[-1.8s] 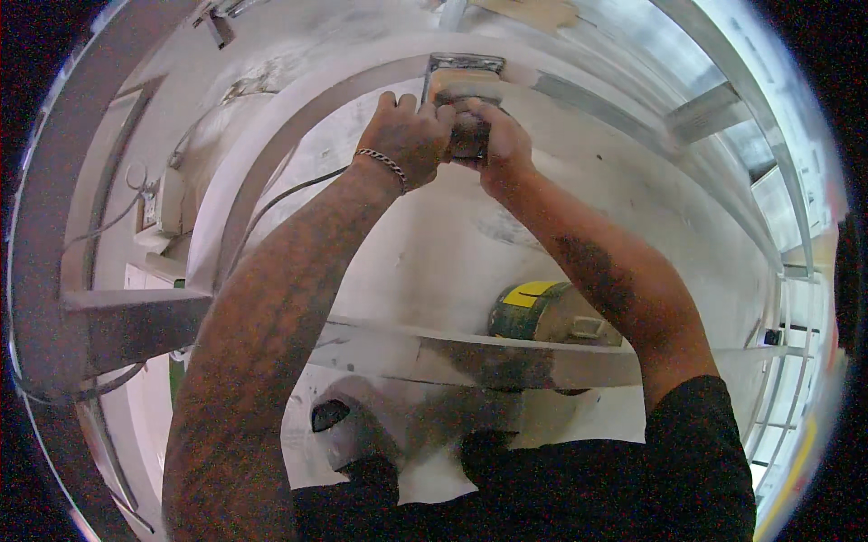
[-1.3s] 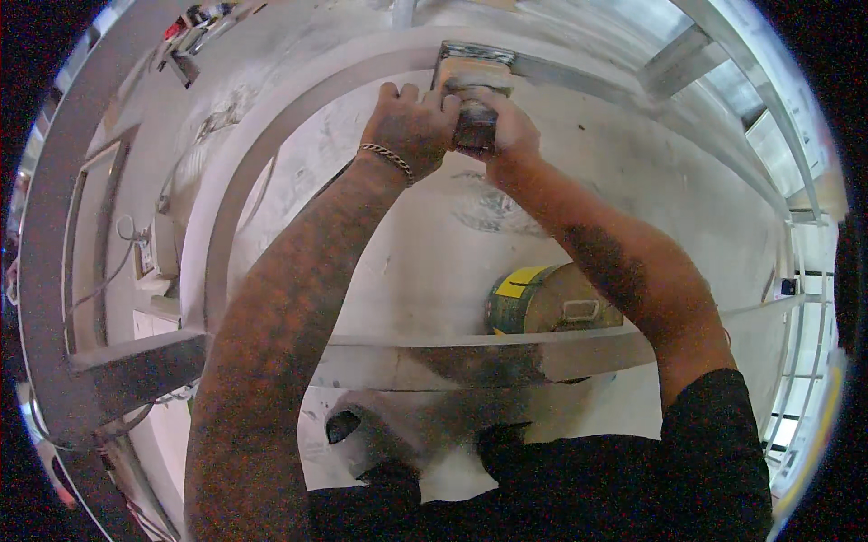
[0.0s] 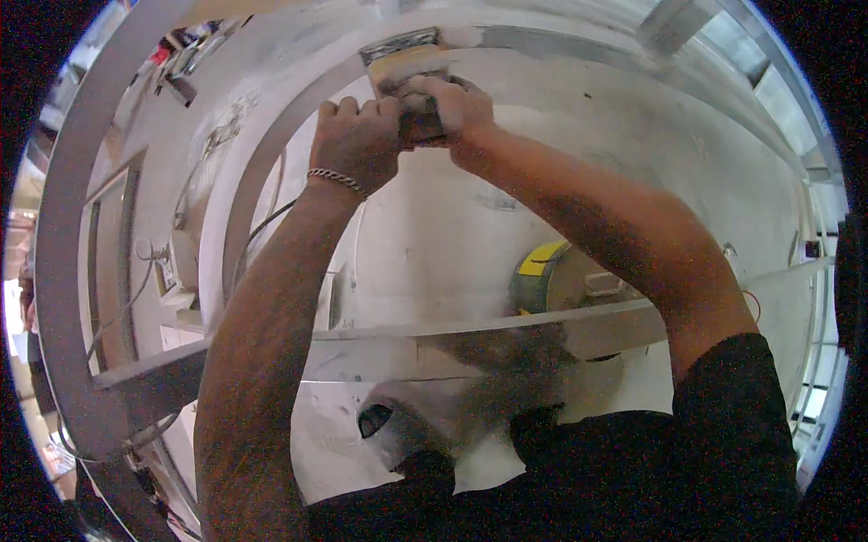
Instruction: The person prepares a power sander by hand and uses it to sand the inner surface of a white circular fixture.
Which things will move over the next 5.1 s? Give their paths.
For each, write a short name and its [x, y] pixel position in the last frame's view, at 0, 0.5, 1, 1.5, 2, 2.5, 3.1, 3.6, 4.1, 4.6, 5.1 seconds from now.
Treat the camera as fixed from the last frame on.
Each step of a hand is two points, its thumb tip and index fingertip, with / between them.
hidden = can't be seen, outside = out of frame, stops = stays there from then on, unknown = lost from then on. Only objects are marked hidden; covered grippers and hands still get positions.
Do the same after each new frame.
orange and gray corded power sander: [414, 80] [475, 73] [484, 71] [484, 67] [447, 73] [409, 74] [463, 67] [449, 71] [413, 77] [374, 91] [422, 75]
left hand: [395, 131]/[385, 115] [438, 110]/[443, 89] [445, 101]/[451, 85] [445, 100]/[451, 80] [412, 115]/[413, 98] [401, 128]/[387, 109] [430, 104]/[431, 86] [419, 111]/[421, 92] [399, 128]/[387, 112] [381, 154]/[362, 127] [412, 130]/[396, 107]
right hand: [419, 77]/[415, 80] [480, 66]/[482, 73] [489, 62]/[485, 68] [492, 61]/[482, 65] [455, 69]/[446, 73] [410, 76]/[418, 72] [469, 61]/[468, 67] [456, 63]/[454, 71] [418, 73]/[423, 73] [380, 93]/[392, 87] [422, 77]/[434, 76]

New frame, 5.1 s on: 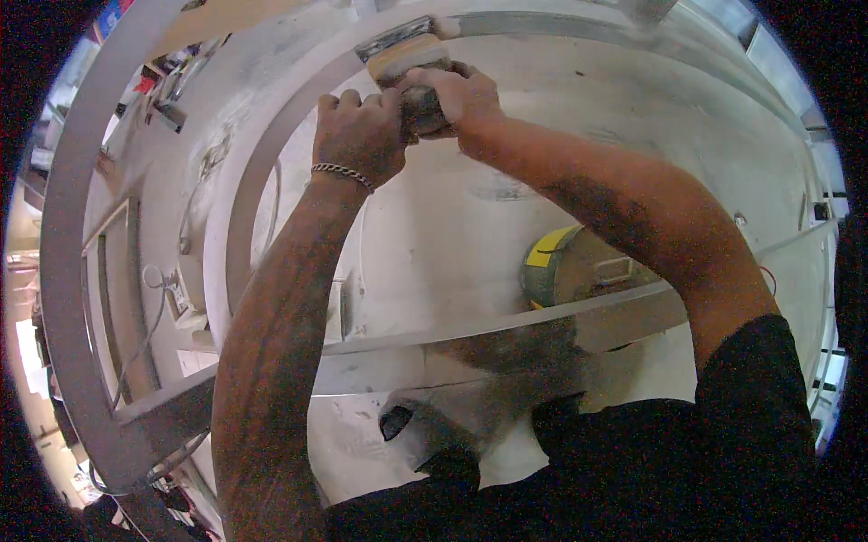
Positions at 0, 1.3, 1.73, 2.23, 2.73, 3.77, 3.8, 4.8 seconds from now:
orange and gray corded power sander: [411, 70] [397, 75] [381, 87] [402, 77] [464, 63] [378, 85] [383, 83] [419, 68]
left hand: [407, 128]/[388, 107] [384, 129]/[376, 109] [378, 145]/[362, 127] [399, 133]/[380, 115] [439, 104]/[431, 86] [387, 152]/[365, 129] [389, 151]/[367, 128] [407, 126]/[392, 102]
right hand: [411, 73]/[424, 69] [403, 72]/[403, 74] [388, 87]/[389, 81] [401, 93]/[407, 76] [470, 56]/[465, 61] [382, 96]/[394, 81] [384, 93]/[397, 79] [426, 64]/[433, 67]

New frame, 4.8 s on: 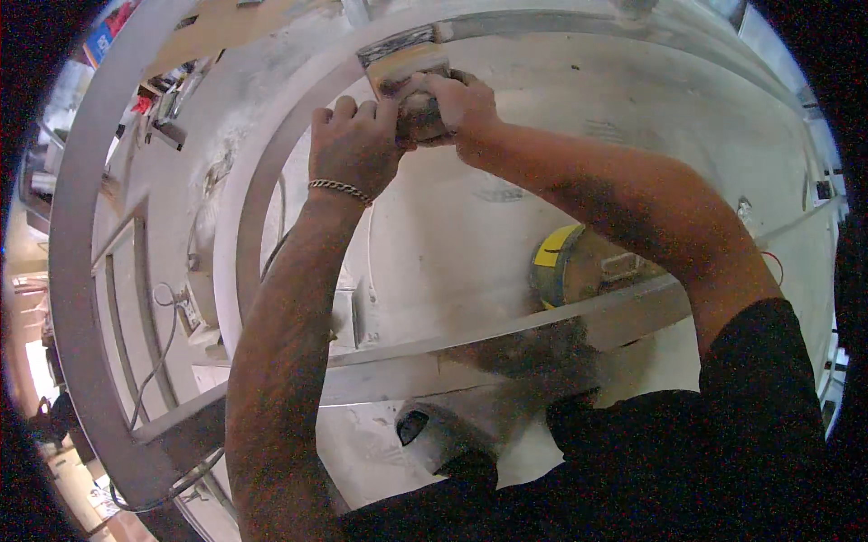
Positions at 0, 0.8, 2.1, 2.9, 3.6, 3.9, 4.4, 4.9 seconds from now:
orange and gray corded power sander: [411, 77] [427, 72] [450, 62] [402, 97] [377, 99] [410, 89] [380, 103] [395, 95]
left hand: [403, 136]/[387, 113] [426, 138]/[397, 118] [463, 64]/[455, 83] [405, 87]/[400, 97] [369, 102]/[388, 92] [399, 94]/[407, 91] [377, 99]/[379, 108] [400, 95]/[392, 108]
right hand: [417, 73]/[425, 75] [425, 66]/[435, 66] [466, 56]/[460, 67] [695, 196]/[699, 169] [750, 165]/[750, 149] [748, 208]/[748, 201] [755, 197]/[754, 194] [750, 196]/[749, 193]

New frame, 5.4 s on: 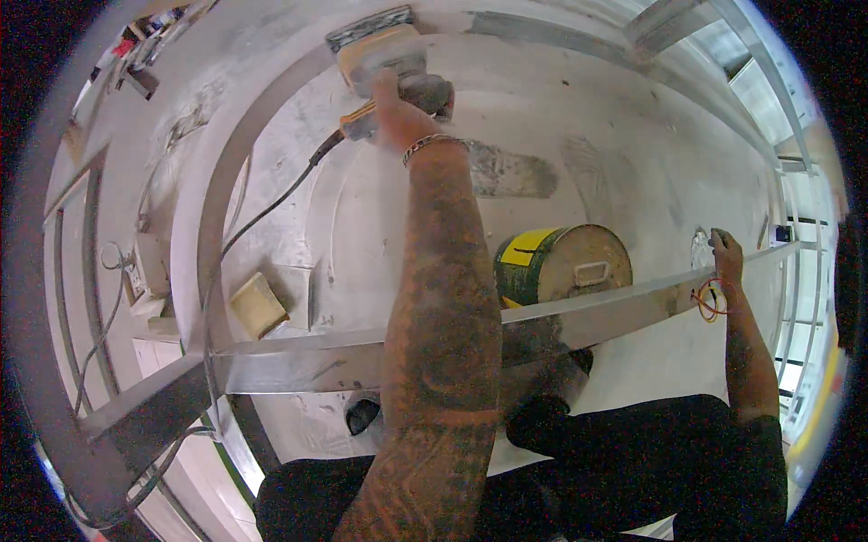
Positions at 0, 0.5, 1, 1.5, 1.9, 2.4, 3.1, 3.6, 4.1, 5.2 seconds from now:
orange and gray corded power sander: [387, 68] [453, 57] [431, 64] [382, 69] [456, 59] [408, 64] [427, 63] [419, 60] [376, 75] [368, 78]
left hand: [386, 67]/[376, 72] [463, 56]/[443, 57] [439, 64]/[417, 68] [378, 68]/[375, 73] [456, 57]/[449, 60] [399, 63]/[412, 67] [434, 60]/[415, 74] [424, 57]/[418, 64] [373, 77]/[375, 86] [372, 82]/[368, 86]

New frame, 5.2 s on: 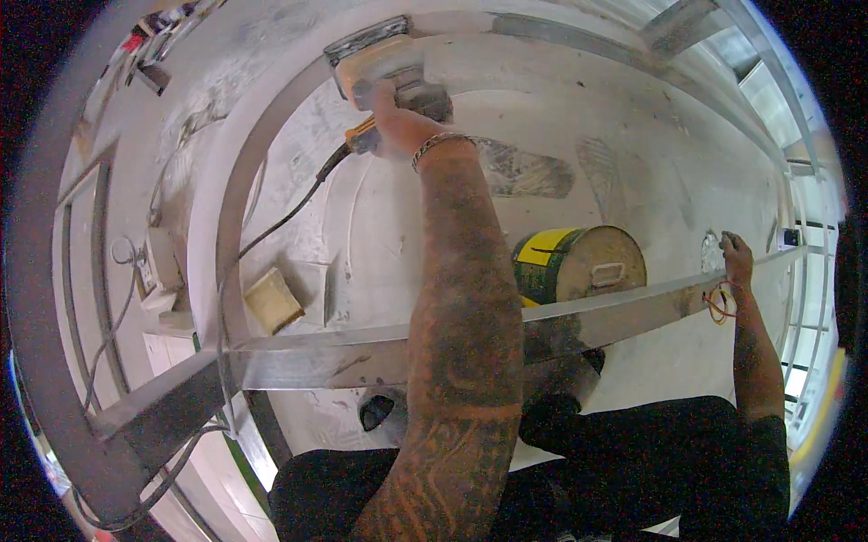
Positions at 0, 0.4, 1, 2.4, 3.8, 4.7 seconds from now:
orange and gray corded power sander: [384, 76] [457, 58] hidden [468, 47] hidden hidden
left hand: [388, 80]/[383, 84] [459, 48]/[436, 66] unknown

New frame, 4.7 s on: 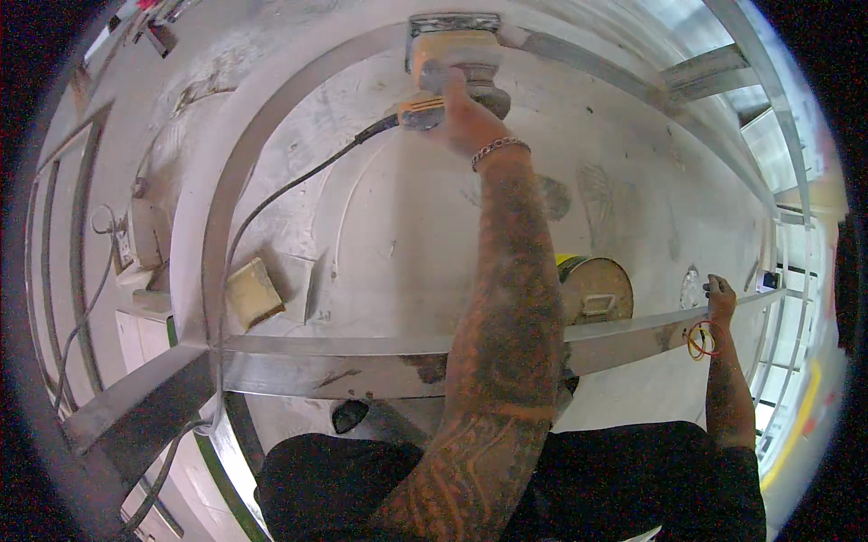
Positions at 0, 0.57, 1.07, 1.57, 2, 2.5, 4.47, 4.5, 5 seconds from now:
orange and gray corded power sander: hidden hidden [500, 67] [499, 71] [514, 70] [522, 73] [535, 76] [531, 76] [539, 78]

